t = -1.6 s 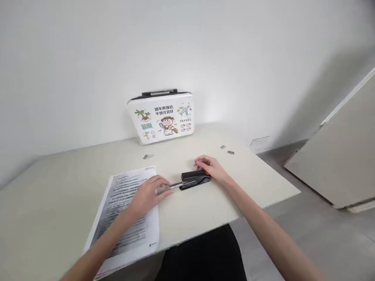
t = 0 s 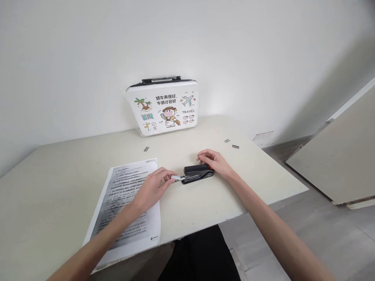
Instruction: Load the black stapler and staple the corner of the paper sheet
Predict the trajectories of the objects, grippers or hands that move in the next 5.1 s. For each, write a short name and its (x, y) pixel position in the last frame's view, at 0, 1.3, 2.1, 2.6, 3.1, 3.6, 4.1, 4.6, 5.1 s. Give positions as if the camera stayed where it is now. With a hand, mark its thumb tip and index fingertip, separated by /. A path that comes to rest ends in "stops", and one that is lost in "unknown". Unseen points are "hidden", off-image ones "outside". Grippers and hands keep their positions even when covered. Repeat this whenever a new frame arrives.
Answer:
black stapler: (197, 173) (198, 173) (199, 174) (198, 174) (195, 177) (190, 180) (190, 180) (192, 179) (186, 182)
printed paper sheets: (125, 207) (125, 207) (125, 207) (125, 207) (125, 207) (130, 213) (137, 227) (154, 230) (152, 235)
left hand: (176, 178)/(178, 176) (176, 180)/(177, 178) (189, 184)/(186, 181) (189, 180)/(184, 180) (173, 175)/(173, 172) (144, 174)/(142, 167) (156, 177)/(150, 177) (163, 186)/(162, 182) (179, 212)/(184, 193)
right hand: (199, 156)/(199, 157) (199, 156)/(198, 157) (202, 152)/(198, 157) (201, 153)/(198, 157) (196, 159)/(195, 164) (193, 162)/(193, 174) (192, 163)/(193, 175) (192, 164)/(192, 174) (178, 167)/(179, 173)

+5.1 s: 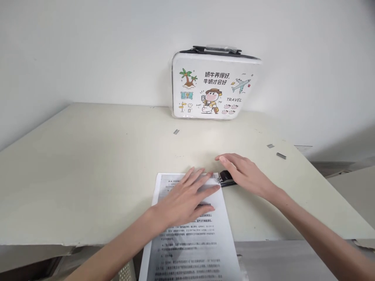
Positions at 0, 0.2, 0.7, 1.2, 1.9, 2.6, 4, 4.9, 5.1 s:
black stapler: (227, 179) (222, 180) (220, 180) (219, 179) (219, 180) (221, 180) (240, 177) (242, 182) (244, 181)
printed paper sheets: (190, 230) (189, 228) (185, 223) (185, 224) (185, 225) (187, 226) (185, 223) (186, 246) (182, 238)
left hand: (215, 210)/(222, 190) (213, 208)/(220, 188) (212, 205)/(219, 189) (213, 206)/(220, 189) (212, 206)/(219, 189) (212, 206)/(218, 189) (211, 206)/(218, 190) (186, 198)/(189, 182) (159, 213)/(165, 185)
right hand: (223, 159)/(217, 165) (216, 160)/(211, 168) (215, 162)/(209, 167) (213, 162)/(210, 171) (213, 163)/(210, 170) (214, 161)/(211, 169) (212, 168)/(207, 161) (259, 180)/(248, 178) (252, 189)/(248, 176)

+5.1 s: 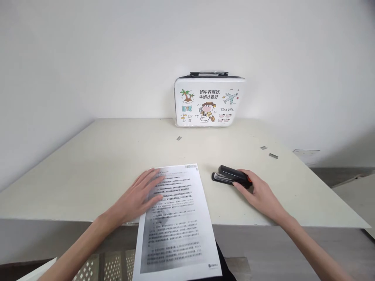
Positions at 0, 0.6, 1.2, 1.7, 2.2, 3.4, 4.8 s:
black stapler: (231, 176) (231, 173) (235, 170) (234, 172) (235, 172) (237, 173) (217, 179)
printed paper sheets: (176, 215) (177, 193) (175, 181) (171, 179) (172, 179) (174, 180) (254, 173)
left hand: (160, 198)/(166, 178) (162, 179)/(162, 162) (159, 177)/(155, 162) (155, 176)/(152, 163) (155, 177)/(152, 165) (158, 190)/(158, 172) (174, 174)/(175, 161)
right hand: (236, 182)/(236, 173) (238, 177)/(239, 170) (241, 175)/(242, 170) (240, 175)/(242, 170) (239, 176)/(241, 171) (240, 177)/(241, 174) (220, 185)/(223, 180)

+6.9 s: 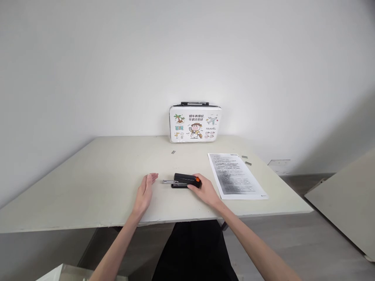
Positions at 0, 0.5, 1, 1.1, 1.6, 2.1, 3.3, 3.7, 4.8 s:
black stapler: (186, 181) (184, 187) (195, 186) (196, 186) (200, 181) (184, 164) (168, 153) stops
silver staple strip: hidden hidden (169, 188) (170, 189) (166, 187) (162, 184) (181, 176) (254, 165) (257, 168)
left hand: (149, 175)/(157, 175) (164, 181)/(172, 180) (167, 183)/(170, 179) (168, 183)/(171, 180) (183, 188)/(183, 178) (161, 179)/(162, 177) (160, 178)/(166, 172) (161, 179)/(166, 172) (162, 159)/(163, 154)
right hand: (189, 184)/(190, 179) (198, 189)/(187, 187) (211, 190)/(198, 188) (213, 189)/(201, 186) (209, 185)/(205, 180) (186, 167)/(188, 163) (184, 179)/(182, 176) (256, 166)/(257, 167) (261, 176)/(260, 177)

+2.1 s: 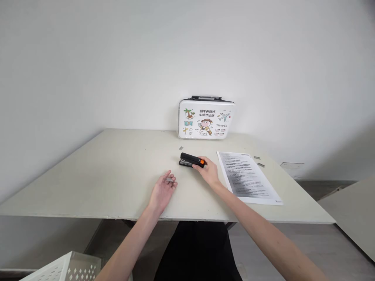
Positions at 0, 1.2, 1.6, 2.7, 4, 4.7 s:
black stapler: (192, 161) (176, 149) stops
printed paper sheets: (247, 176) (247, 176) (247, 176) (247, 176) (209, 187) (166, 188)
silver staple strip: (169, 180) (190, 173) (267, 166) (270, 169) stops
left hand: (169, 175)/(170, 172) (167, 174)/(173, 168) (169, 174)/(174, 168) (169, 154)/(170, 149) (187, 174)/(186, 167) (164, 180)/(160, 166)
right hand: (194, 164)/(197, 160) (193, 176)/(191, 173) (270, 167)/(271, 168) (276, 179)/(274, 179) (222, 197)/(221, 183) (239, 185)/(236, 184)

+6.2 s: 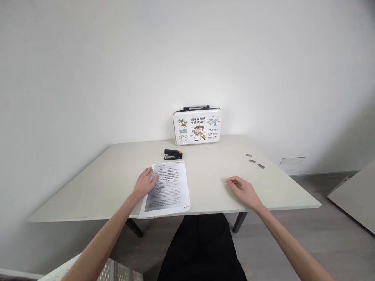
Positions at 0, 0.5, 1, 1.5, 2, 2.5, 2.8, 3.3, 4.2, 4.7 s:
black stapler: (173, 155) (174, 154) (184, 149) (220, 179) (220, 181) stops
left hand: (157, 176)/(156, 170) (174, 154)/(173, 149) (183, 149)/(183, 147) (217, 178)/(217, 174) (214, 187)/(212, 175) (209, 183)/(207, 182) (203, 185)/(201, 182) (181, 154)/(180, 150) (183, 155)/(185, 155) (188, 166)/(190, 170)
right hand: (229, 182)/(227, 184) (229, 180)/(227, 182) (229, 179)/(227, 181) (236, 171)/(229, 175) (232, 173)/(226, 179) (223, 183)/(224, 177) stops

